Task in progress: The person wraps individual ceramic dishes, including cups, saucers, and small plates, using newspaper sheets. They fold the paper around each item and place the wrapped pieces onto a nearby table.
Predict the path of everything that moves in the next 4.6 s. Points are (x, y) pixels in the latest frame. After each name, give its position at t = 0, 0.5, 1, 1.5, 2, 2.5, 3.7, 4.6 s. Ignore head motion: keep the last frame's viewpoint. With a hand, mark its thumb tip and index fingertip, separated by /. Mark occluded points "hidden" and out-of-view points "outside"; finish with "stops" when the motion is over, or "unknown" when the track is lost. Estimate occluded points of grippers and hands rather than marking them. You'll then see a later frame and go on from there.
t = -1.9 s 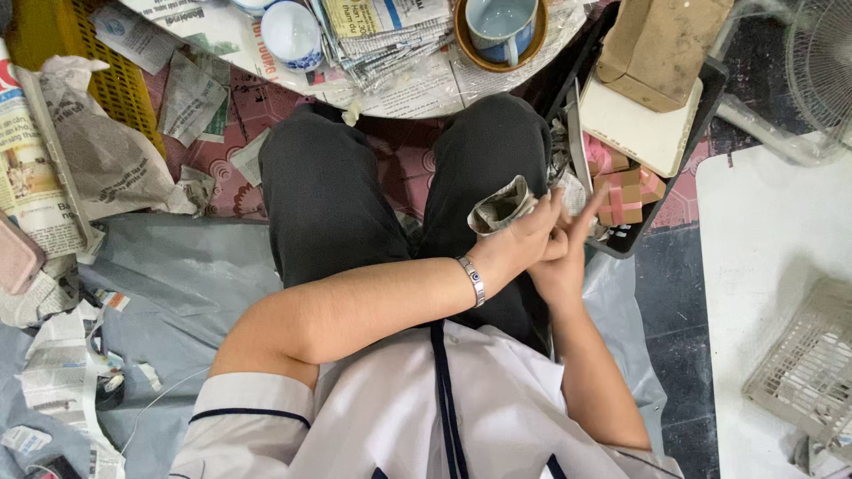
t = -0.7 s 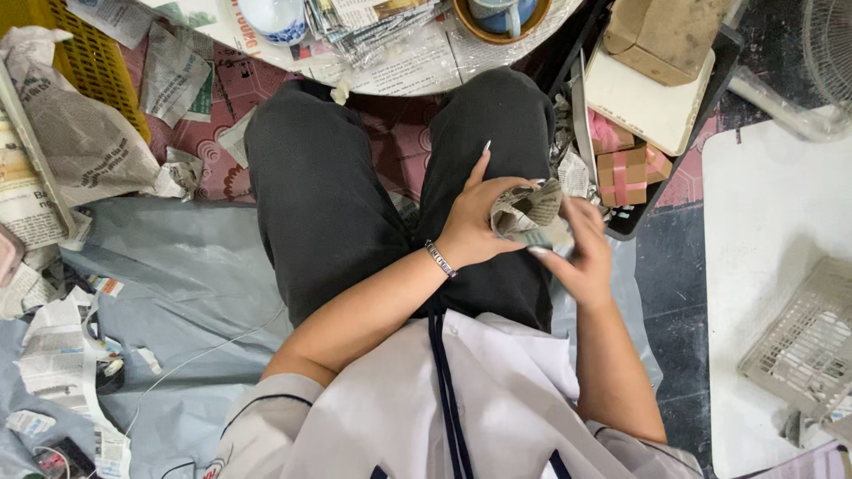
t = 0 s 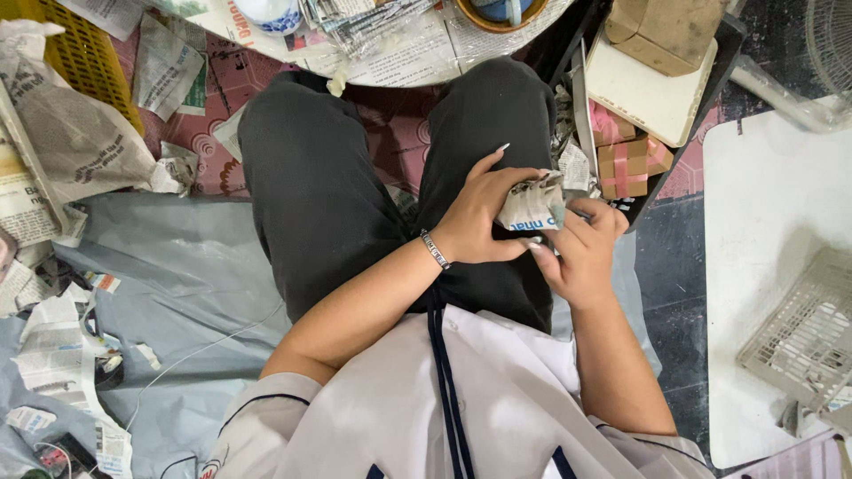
small newspaper-wrapped cup: (532, 204) (526, 205) (532, 203) (518, 211) (516, 211) (508, 220) (443, 224) (447, 231)
left hand: (528, 239)/(536, 175) (536, 222)/(539, 181) (536, 215)/(543, 181) (533, 231)/(530, 162) (515, 249)/(515, 143) (503, 200)/(517, 147) (416, 176)/(438, 178) (458, 211)/(463, 181)
right hand: (528, 246)/(541, 223) (542, 224)/(546, 209) (478, 271)/(477, 238) (530, 214)/(532, 175) (526, 218)/(526, 190) (480, 231)/(504, 193) (472, 244)/(485, 177) (526, 268)/(538, 161)

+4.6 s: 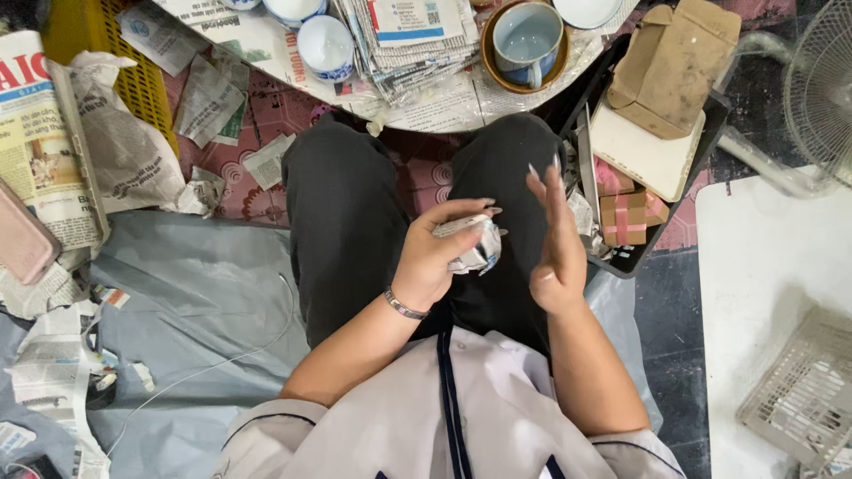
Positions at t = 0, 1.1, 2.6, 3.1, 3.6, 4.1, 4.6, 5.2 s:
small newspaper-wrapped cup: (471, 245) (468, 129) hidden outside stops
newspaper sheet with red masthead and green panel: (413, 21) (413, 21) (413, 21) (413, 21) (405, 0) (403, 4) (431, 42) (401, 32)
folded newspaper piece with red headline: hidden hidden hidden hidden hidden hidden (404, 27) (370, 22)
left hand: (477, 231)/(483, 205) (426, 64)/(462, 6) (368, 20)/(374, 2) (346, 18)/(368, 14) (362, 30)/(379, 28) (350, 32)/(375, 29) (409, 66)/(409, 53) (366, 39)/(388, 60)
right hand: (545, 278)/(556, 188) (454, 147)/(466, 116) (426, 1)/outside (424, 87)/(423, 15) (424, 62)/(428, 12) (428, 53)/(421, 14) (465, 24)/outside (397, 54)/(413, 17)

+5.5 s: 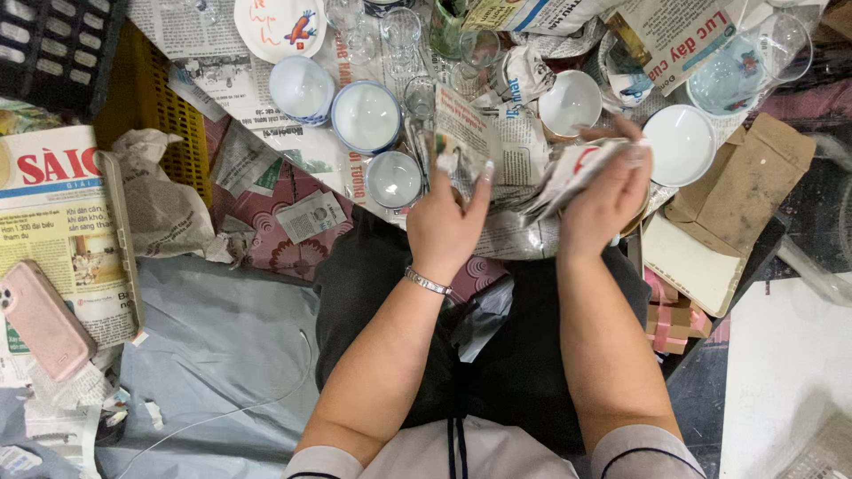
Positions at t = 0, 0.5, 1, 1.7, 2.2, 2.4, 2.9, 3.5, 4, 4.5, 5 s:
newspaper sheet with red masthead and green panel: (580, 177) (543, 242) (587, 410) (609, 454) (571, 408) (555, 386) (565, 448) (557, 422) (559, 432) (584, 404) (581, 399)
white cup with dark blue rim: (679, 144) (679, 144) (679, 144) (679, 144) (679, 144) (679, 144) (679, 144) (679, 144) (679, 144) (679, 144) (663, 113)
folded newspaper piece with red headline: (463, 133) (485, 126) stops
left hand: (485, 180)/(462, 186) (521, 236)/(513, 193) (461, 305)/(473, 268) (538, 415)/(542, 408) (505, 314)/(487, 322) (492, 282)/(480, 285) (552, 368)/(557, 417) (556, 404)/(573, 384) (569, 399)/(596, 341) (591, 381)/(606, 349) (586, 432)/(601, 336)
right hand: (632, 154)/(613, 125) (604, 215)/(586, 155) (650, 390)/(673, 327) (641, 412)/(629, 368) (630, 393)/(613, 377) (609, 396)/(596, 389) (608, 402)/(600, 397) (606, 405)/(605, 402) (619, 439)/(623, 419) (626, 374)/(620, 346) (674, 135)/(705, 121)

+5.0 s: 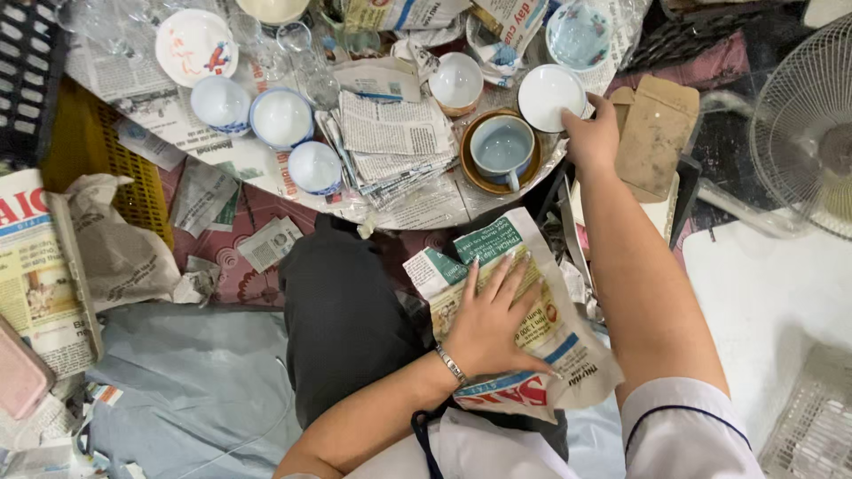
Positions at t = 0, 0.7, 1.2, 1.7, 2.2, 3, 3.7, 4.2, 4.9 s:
newspaper sheet with red masthead and green panel: (513, 317) (496, 273) (493, 293) (508, 291) (506, 280) (494, 293) (495, 287) (497, 303) (495, 293)
white cup with dark blue rim: (551, 97) (504, 362) (519, 340) (519, 335) (522, 333) (518, 332) (516, 318) (514, 321) hidden
left hand: (551, 375)/(540, 280) (537, 289)/(544, 250) (509, 385)/(505, 281) (507, 377)/(510, 293) (510, 378)/(508, 285) (496, 359)/(502, 281) (503, 377)/(504, 337) (501, 360)/(516, 332) (502, 363)/(514, 334)
right hand: (563, 110)/(586, 96) (533, 339)/(527, 312) (543, 333)/(551, 311) (606, 335)/(621, 314) (552, 390)/(562, 355) (525, 373)/(515, 338) (524, 338)/(525, 329) (553, 301)/(568, 285) (502, 278)/(507, 228)

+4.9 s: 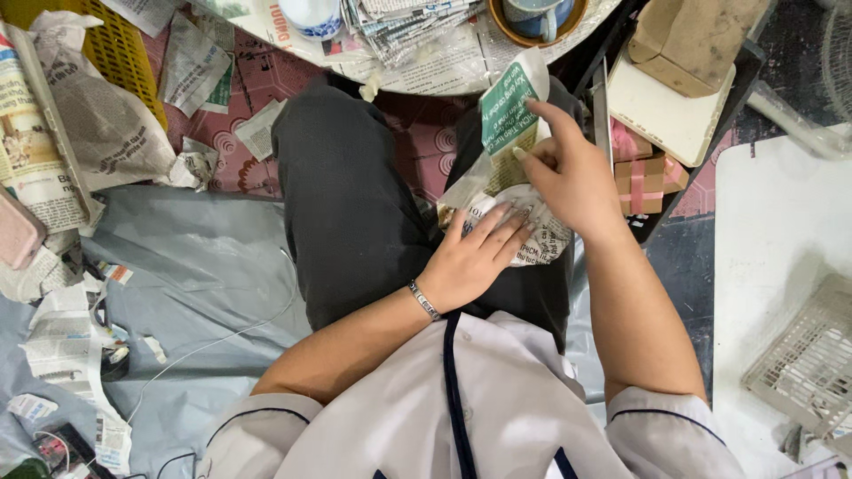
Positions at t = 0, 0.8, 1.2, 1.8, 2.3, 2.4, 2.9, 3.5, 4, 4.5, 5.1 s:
newspaper sheet with red masthead and green panel: (510, 180) (495, 210) (499, 202) (500, 171) (520, 170) (528, 172) (525, 191) (518, 195) (513, 236) (508, 223) (504, 203)
left hand: (509, 256)/(526, 227) (509, 255)/(525, 228) (499, 240)/(515, 229) (475, 244)/(456, 209) (497, 208)/(501, 187) (499, 217)/(508, 180) (515, 226)/(531, 197) (501, 234)/(508, 226) (497, 232)/(502, 223) (491, 235)/(485, 203) (465, 180)/(476, 194)
right hand: (521, 160)/(533, 102) (548, 217)/(547, 211) (518, 270)/(524, 211) (506, 247)/(514, 201) (503, 246)/(514, 208) (501, 244)/(513, 213) (499, 279)/(515, 239) (527, 218)/(514, 134) (532, 279)/(508, 209) (500, 285)/(491, 230) (510, 227)/(516, 193)

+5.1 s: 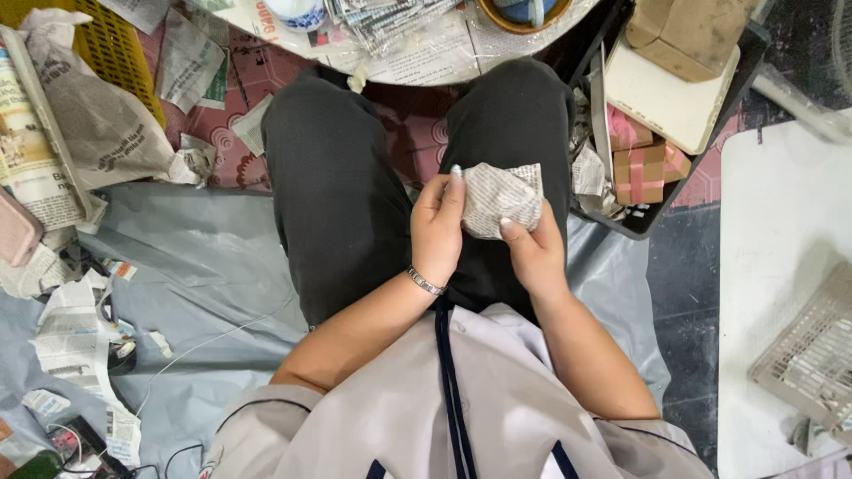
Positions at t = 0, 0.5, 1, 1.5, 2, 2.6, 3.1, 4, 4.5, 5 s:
newspaper sheet with red masthead and green panel: (501, 201) (468, 192) (480, 173) (475, 149) (525, 74) outside outside outside outside hidden
newspaper sheet with photo and pale blue panel: hidden hidden outside outside outside outside outside outside (522, 89) (514, 193)
left hand: (460, 178)/(472, 192) (432, 168)/(447, 183) (450, 148)/(460, 167) (455, 120)/(443, 153) (440, 110)/(453, 84) (472, 91)/(487, 85) (474, 85)/(488, 80) (462, 95)/(426, 41) (413, 121)/(425, 114) (377, 142)/(423, 132)
right hand: (506, 225)/(512, 191) (480, 209)/(495, 165) (501, 153)/(502, 148) (504, 114)/(501, 140) outside/(582, 39) outside outside outside (607, 124)/(590, 123) (600, 186)/(602, 178)

